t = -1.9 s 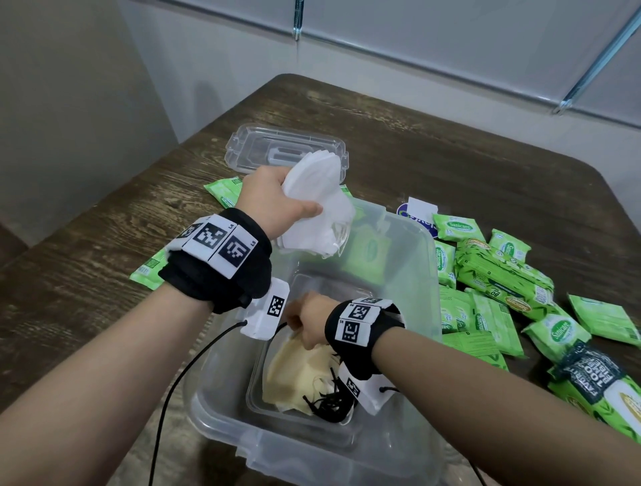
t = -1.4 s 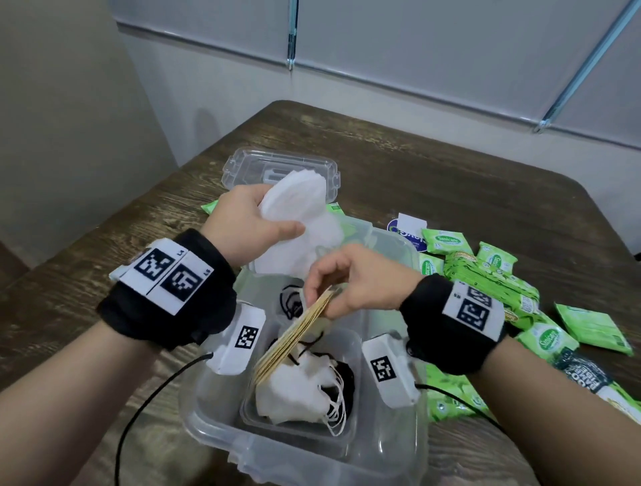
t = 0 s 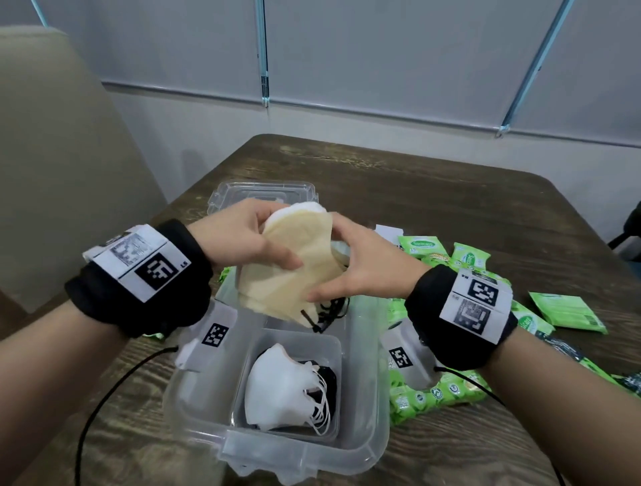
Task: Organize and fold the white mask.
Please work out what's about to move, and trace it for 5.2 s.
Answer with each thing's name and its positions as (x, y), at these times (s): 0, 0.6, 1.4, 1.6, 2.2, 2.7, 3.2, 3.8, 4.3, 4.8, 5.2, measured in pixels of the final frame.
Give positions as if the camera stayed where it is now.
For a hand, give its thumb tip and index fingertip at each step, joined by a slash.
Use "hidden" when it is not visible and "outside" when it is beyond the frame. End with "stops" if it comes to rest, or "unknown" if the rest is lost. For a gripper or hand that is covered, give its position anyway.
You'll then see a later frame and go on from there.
stack of beige masks with black loops: (293, 271) (330, 265) (312, 246) (316, 266) (288, 346) (276, 391) (277, 395) stops
left hand: (302, 265)/(313, 238) (304, 312)/(314, 216) (308, 253)/(306, 223) (308, 286)/(318, 246) (275, 333)/(290, 312) (274, 382)/(269, 358) (298, 345)/(299, 339) (267, 335)/(279, 338) (297, 309)/(305, 309) (260, 331)/(253, 327) (260, 354)/(265, 350)
right hand: (302, 292)/(302, 231) (319, 260)/(317, 263) (359, 253)/(349, 249) (362, 257)/(361, 251) (325, 355)/(329, 327) (324, 362)/(317, 347) (371, 323)/(372, 275) (367, 323)/(371, 276) stops

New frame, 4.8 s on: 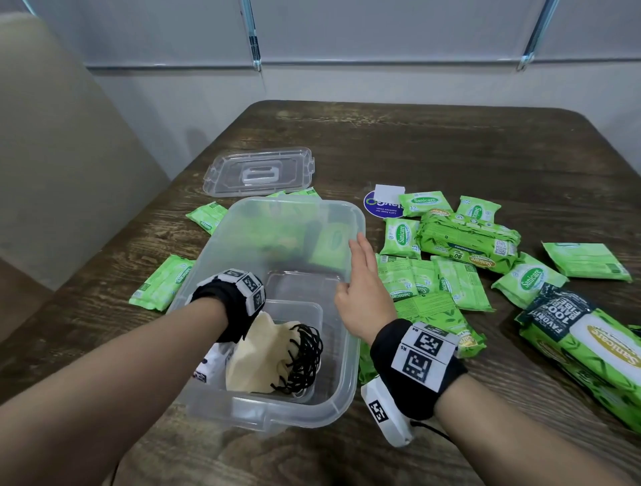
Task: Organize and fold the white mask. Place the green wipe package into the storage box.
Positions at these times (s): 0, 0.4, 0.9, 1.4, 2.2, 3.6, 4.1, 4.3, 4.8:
stack of beige masks with black loops: (270, 358) (266, 359) (274, 372) (270, 374) (262, 363) stops
large green wipe package: (433, 323) (433, 323) (433, 323) (433, 323) (412, 337) (313, 174) (323, 259) (316, 233) (316, 233)
left hand: (256, 300)/(251, 296) (248, 321)/(255, 316) (280, 375)/(294, 351) (261, 348)/(277, 346) (361, 225)/(354, 231) (335, 219)/(333, 172) (311, 275)/(331, 244) (342, 255)/(351, 224) (386, 217)/(374, 226)
right hand: (340, 284)/(347, 240) (342, 284)/(349, 242) (342, 283)/(349, 241) (344, 281)/(368, 239) (441, 316)/(485, 336) (372, 188)/(373, 206) (335, 278)/(358, 236) (352, 270)/(363, 248) (555, 376)/(630, 341)

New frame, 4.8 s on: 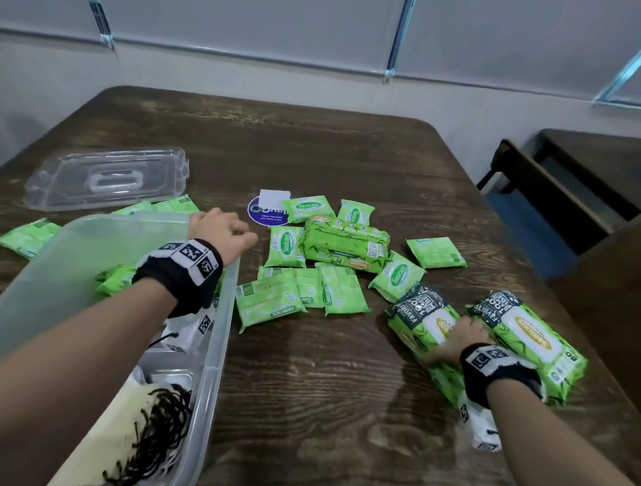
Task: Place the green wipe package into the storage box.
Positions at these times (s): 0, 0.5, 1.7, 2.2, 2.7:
large green wipe package: (436, 336) (370, 276) (164, 313) (164, 313) (196, 308)
left hand: (255, 234)/(248, 242) (254, 233)/(242, 253) (166, 326)/(188, 270) (223, 282)/(206, 268) (254, 222)/(242, 239)
right hand: (419, 361)/(466, 319) (368, 258)/(348, 262) (195, 322)/(209, 287) (201, 318)/(203, 295) (463, 328)/(507, 303)

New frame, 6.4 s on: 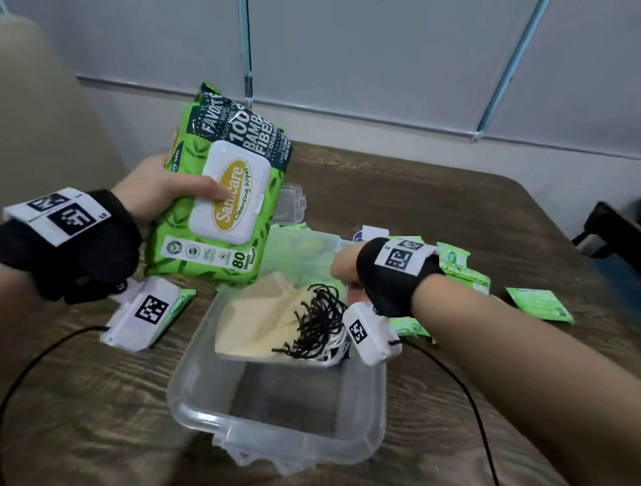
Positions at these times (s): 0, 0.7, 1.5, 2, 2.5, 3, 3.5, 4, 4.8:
stack of beige masks with black loops: (275, 321) (420, 283) (419, 273) (396, 269) (387, 274) (389, 270) (392, 277) (394, 268) (362, 261)
small clear plastic tub: (285, 331) (427, 290) (426, 278) (402, 273) (390, 279) (395, 274) (393, 281) (397, 273) (368, 266)
large green wipe package: (220, 188) (336, 250) (316, 351) (307, 390) (307, 390) (307, 390) (307, 390) (299, 390) (310, 345)
single beige mask: hidden (317, 379) hidden hidden (284, 352) (327, 263) (364, 262) (367, 257) (337, 254)
left hand: (225, 210)/(237, 182) (305, 276)/(306, 243) unknown
right hand: (334, 282)/(327, 284) (498, 271)/(496, 278) (491, 263)/(490, 272) (466, 257)/(456, 264) (453, 262)/(448, 269) (453, 256)/(445, 264) (450, 258)/(444, 266) (457, 258)/(455, 266) (430, 248)/(427, 257)

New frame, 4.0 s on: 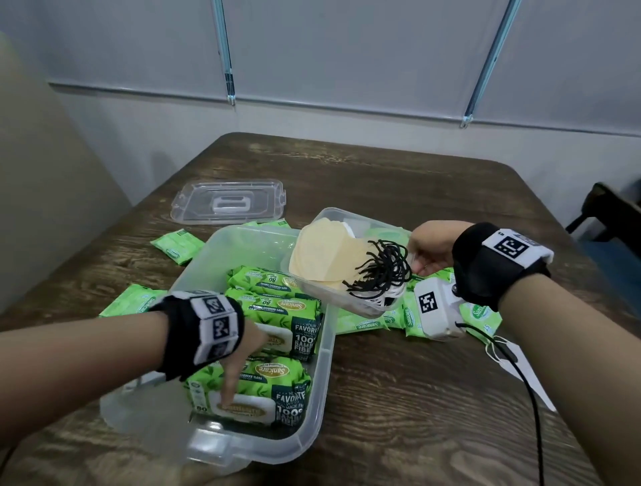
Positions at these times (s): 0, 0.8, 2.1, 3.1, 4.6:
stack of beige masks with black loops: (347, 261) (312, 255) (277, 288) (286, 272) (286, 272)
small clear plastic tub: (351, 266) (319, 260) (280, 295) (288, 283) (288, 283)
large green wipe package: (248, 388) (267, 329) stops
large green wipe package: (423, 265) (423, 265) (423, 265) (423, 265) (402, 257)
single beige mask: (320, 251) (287, 248) (260, 281) (267, 265) (267, 265)
left hand: (232, 401)/(260, 345) (267, 208)/(276, 237) (240, 306)/(248, 265) (225, 246)/(217, 243) (292, 214)/(300, 172)
right hand: (414, 248)/(410, 256) (385, 239)/(380, 248) (323, 286)/(332, 281) (368, 251)/(364, 256) (415, 261)/(381, 260)

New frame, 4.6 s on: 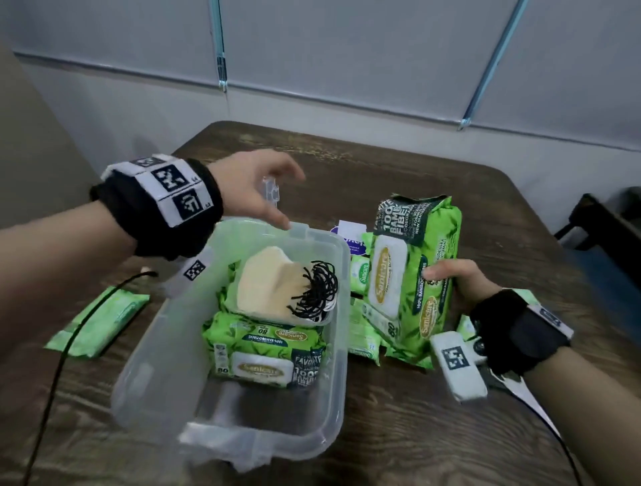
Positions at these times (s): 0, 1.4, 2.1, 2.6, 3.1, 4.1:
large clear storage box: (245, 339) (240, 351) (242, 350) (243, 350) (247, 347) (261, 338)
large green wipe package: (411, 276) (245, 387) (250, 391) (245, 394) (259, 380) (274, 365)
left hand: (296, 226)/(305, 179) (241, 403)/(273, 332) (283, 405)/(317, 334) (252, 390)/(260, 369) (263, 402)/(267, 402) (287, 369)/(316, 351)
right hand: (434, 289)/(389, 278) (316, 374)/(351, 307) (317, 377)/(348, 309) (316, 376)/(347, 310) (313, 373)/(353, 302) (321, 359)/(354, 291)

